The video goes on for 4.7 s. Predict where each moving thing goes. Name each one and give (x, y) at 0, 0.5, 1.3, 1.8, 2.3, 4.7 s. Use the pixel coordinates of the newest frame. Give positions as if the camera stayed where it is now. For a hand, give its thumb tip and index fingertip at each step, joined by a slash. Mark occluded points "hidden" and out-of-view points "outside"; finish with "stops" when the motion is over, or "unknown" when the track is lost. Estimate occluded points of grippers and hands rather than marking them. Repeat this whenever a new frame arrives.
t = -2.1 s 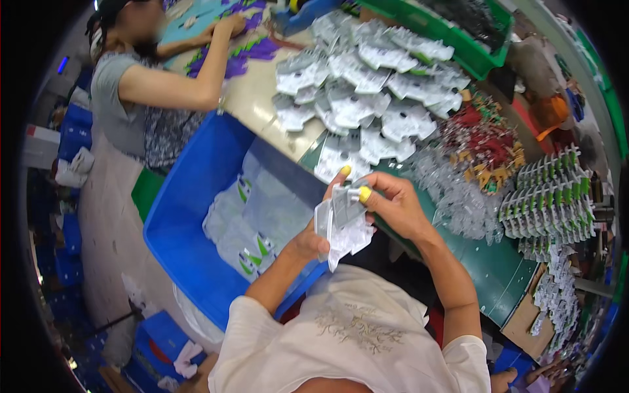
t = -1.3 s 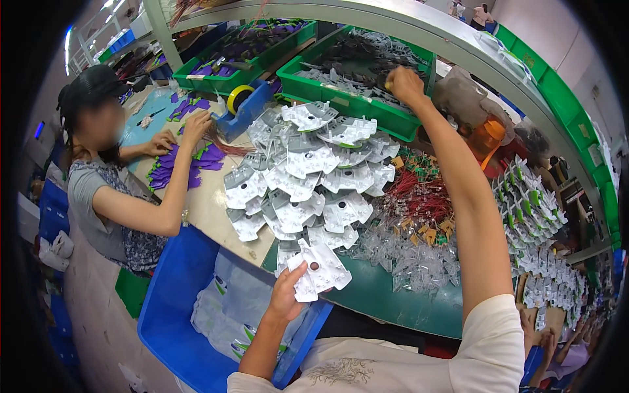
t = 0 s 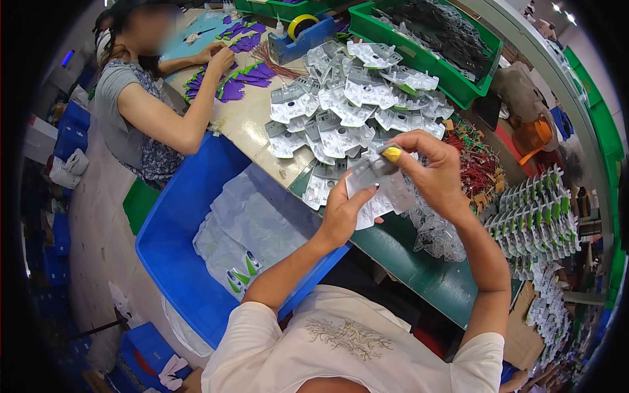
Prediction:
white and green toy shell: (381, 196) (405, 123) (382, 61) stops
white and green toy shell: hidden hidden (272, 278) (272, 278) (270, 287) (366, 78)
white and green toy shell: hidden hidden (255, 250) (253, 262) hidden (334, 270)
grey plastic plate: (371, 167) (403, 87) hidden hidden hidden (408, 73)
left hand: (372, 187)/(375, 172) (354, 175)/(355, 153) (213, 251)/(213, 249) (261, 258)/(248, 257) (261, 282)/(267, 283) (326, 253)/(346, 247)
right hand: (395, 155)/(393, 145) (417, 87)/(418, 70) (487, 73)/(487, 68) unknown

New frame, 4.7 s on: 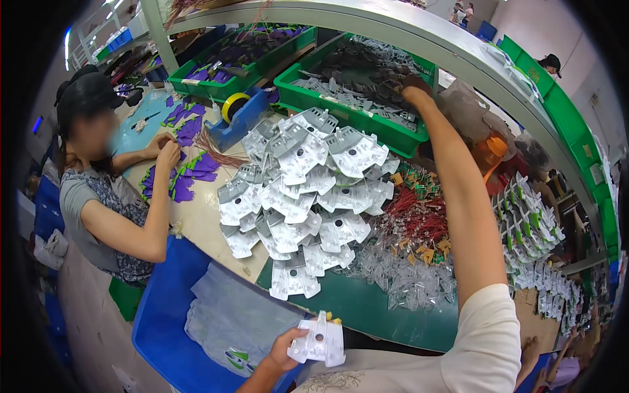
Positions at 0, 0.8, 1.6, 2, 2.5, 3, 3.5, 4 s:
white and green toy shell: (318, 343) (307, 278) (235, 211) stops
white and green toy shell: hidden hidden hidden hidden (229, 386) (229, 386) (236, 378) (226, 366)
white and green toy shell: hidden hidden hidden hidden (238, 369) (241, 365) (245, 359) (252, 349)
grey plastic plate: hidden (308, 246) (231, 190) stops
grey plastic plate: hidden hidden hidden hidden hidden hidden (373, 182) (295, 304)
left hand: (306, 332)/(325, 320) (304, 270)/(300, 249) (217, 191)/(202, 187) (191, 250)/(177, 238) (245, 338)/(225, 345) (258, 358)/(238, 363) (268, 364)/(246, 366) (251, 352)/(239, 320)
right hand: (398, 88)/(405, 83) (316, 246)/(299, 230) (386, 94)/(382, 88) (365, 87)/(360, 84) (449, 73)/(442, 76) (397, 134)/(384, 128) (383, 190)/(368, 170) (313, 291)/(306, 284)

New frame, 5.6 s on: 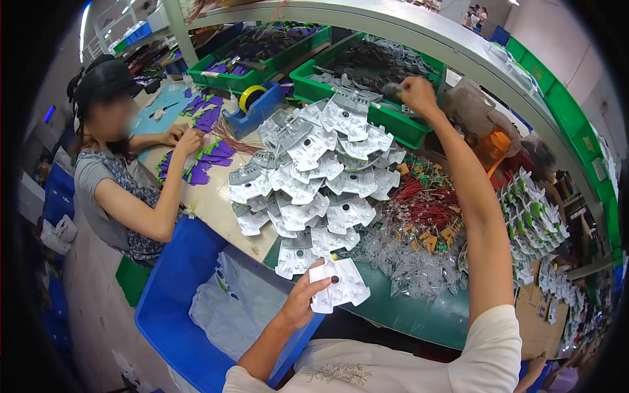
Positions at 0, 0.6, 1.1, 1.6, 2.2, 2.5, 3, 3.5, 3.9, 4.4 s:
white and green toy shell: (338, 285) (344, 257) (417, 186) (404, 174) stops
grey plastic plate: (393, 91) (336, 235) (407, 161) (397, 156) stops
grey plastic plate: hidden hidden hidden hidden hidden (318, 297) (301, 314) (289, 325) (289, 325) (296, 313)
thin white packing sheets: (239, 303) (239, 303) (239, 303) (239, 303) (250, 294) (265, 303) (237, 368) (201, 378) (199, 382) hidden
left hand: (328, 282)/(333, 265) (334, 260)/(329, 237) (318, 268)/(307, 245) (245, 320)/(224, 319) (282, 298)/(260, 297) (297, 326)/(296, 311) (271, 366)/(235, 337) (234, 375)/(224, 368) (229, 373)/(217, 368) (181, 363)/(167, 357)
right hand: (400, 94)/(402, 89) (352, 231)/(348, 219) (422, 149)/(423, 143) (395, 104)/(406, 94) (438, 88)/(441, 98) (324, 290)/(318, 283) (256, 334)/(249, 332) (291, 318)/(287, 318) (292, 320)/(289, 321) (300, 319)/(293, 308)

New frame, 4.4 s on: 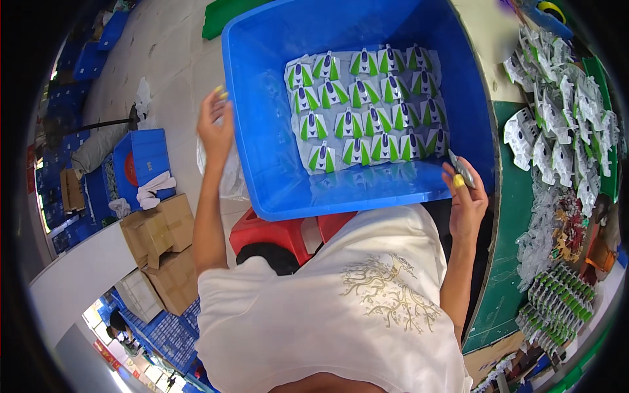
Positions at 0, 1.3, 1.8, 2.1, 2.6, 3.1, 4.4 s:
white and green toy shell: (321, 158) (343, 158) (315, 122) (367, 111) (522, 237) (601, 200) (601, 200)
white and green toy shell: (313, 126) (313, 126) (343, 138) (372, 152) (449, 194) (500, 204) (529, 201)
grey plastic plate: (461, 169) (469, 177) (477, 179) (502, 185) (557, 222) (613, 196) (613, 196)
left hand: (236, 108)/(224, 91) (349, 157)/(320, 143) (322, 133)/(296, 117) (368, 131)/(345, 102) (452, 217)/(477, 181) (509, 207)/(512, 186) (529, 198)/(535, 181)
right hand: (462, 178)/(459, 160) (456, 193)/(456, 188) (461, 194)/(461, 190) (476, 193)/(476, 187) (489, 191)/(486, 183) (569, 170)/(570, 172) (580, 220)/(596, 210)

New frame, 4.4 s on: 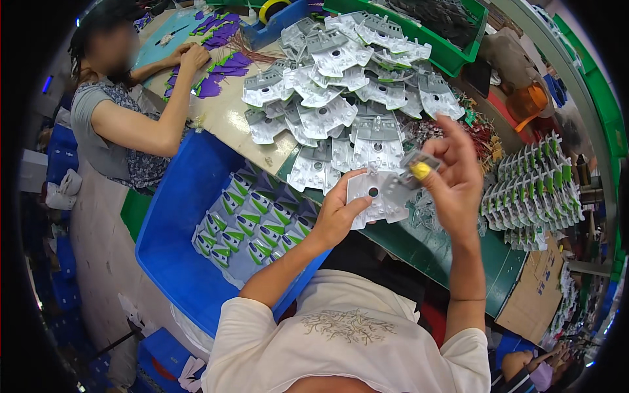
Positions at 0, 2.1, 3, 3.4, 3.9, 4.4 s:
white and green toy shell: (377, 198) (379, 155) (379, 155) (379, 155) hidden hidden
white and green toy shell: hidden hidden (281, 211) (323, 237) (412, 161) (411, 132)
white and green toy shell: hidden hidden hidden (297, 242) (334, 229) (338, 208)
grey plastic plate: (409, 177) (376, 128) (376, 128) (376, 128) hidden hidden
grey plastic plate: hidden hidden (398, 191) (328, 208) (420, 131) (422, 116)
left hand: (369, 202)/(370, 176) (297, 224)/(296, 232) (285, 207)/(274, 210) (303, 255)/(324, 206) (318, 224)/(345, 191) (325, 210)/(351, 175)
right hand: (417, 168)/(431, 127) (496, 66)/(496, 63) (418, 180)/(416, 175) (344, 201)/(348, 195) (438, 133)/(438, 122) (459, 27)/(458, 26)

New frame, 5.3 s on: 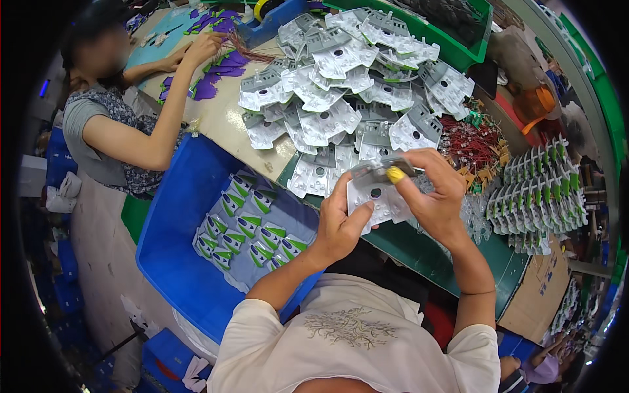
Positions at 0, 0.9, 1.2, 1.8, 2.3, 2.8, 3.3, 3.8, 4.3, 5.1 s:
white and green toy shell: (379, 199) (438, 110) (438, 110) (438, 110) (438, 110) (438, 110) (438, 110) (438, 110) hidden hidden
white and green toy shell: hidden hidden hidden hidden hidden (313, 203) (313, 262) (384, 217) (382, 118) (382, 118)
white and green toy shell: hidden hidden hidden hidden hidden hidden (292, 283) (342, 286) (343, 277) (338, 271)
grey plastic plate: (378, 171) (431, 87) (431, 87) (431, 87) (431, 87) (431, 87) (431, 87) (431, 87) hidden hidden
grey plastic plate: hidden hidden hidden (506, 96) (421, 202) (405, 200) (334, 228) (382, 181) (389, 95) (389, 95)
left hand: (369, 203)/(366, 171) (304, 212)/(299, 197) (258, 232)/(256, 228) (323, 205)/(313, 204) (301, 194)/(308, 193) (303, 191)/(308, 191) (298, 265)/(312, 253) (359, 251)/(391, 253) (333, 241)/(368, 251) (335, 246)/(366, 241)
right hand: (402, 175)/(400, 159) (450, 30)/(452, 26) (459, 36)/(460, 28) (513, 90)/(498, 74) (423, 206)/(436, 167) (418, 198)/(419, 178) (347, 221)/(342, 213) (401, 185)/(398, 169) (417, 70)/(421, 71) (421, 19)/(429, 21)

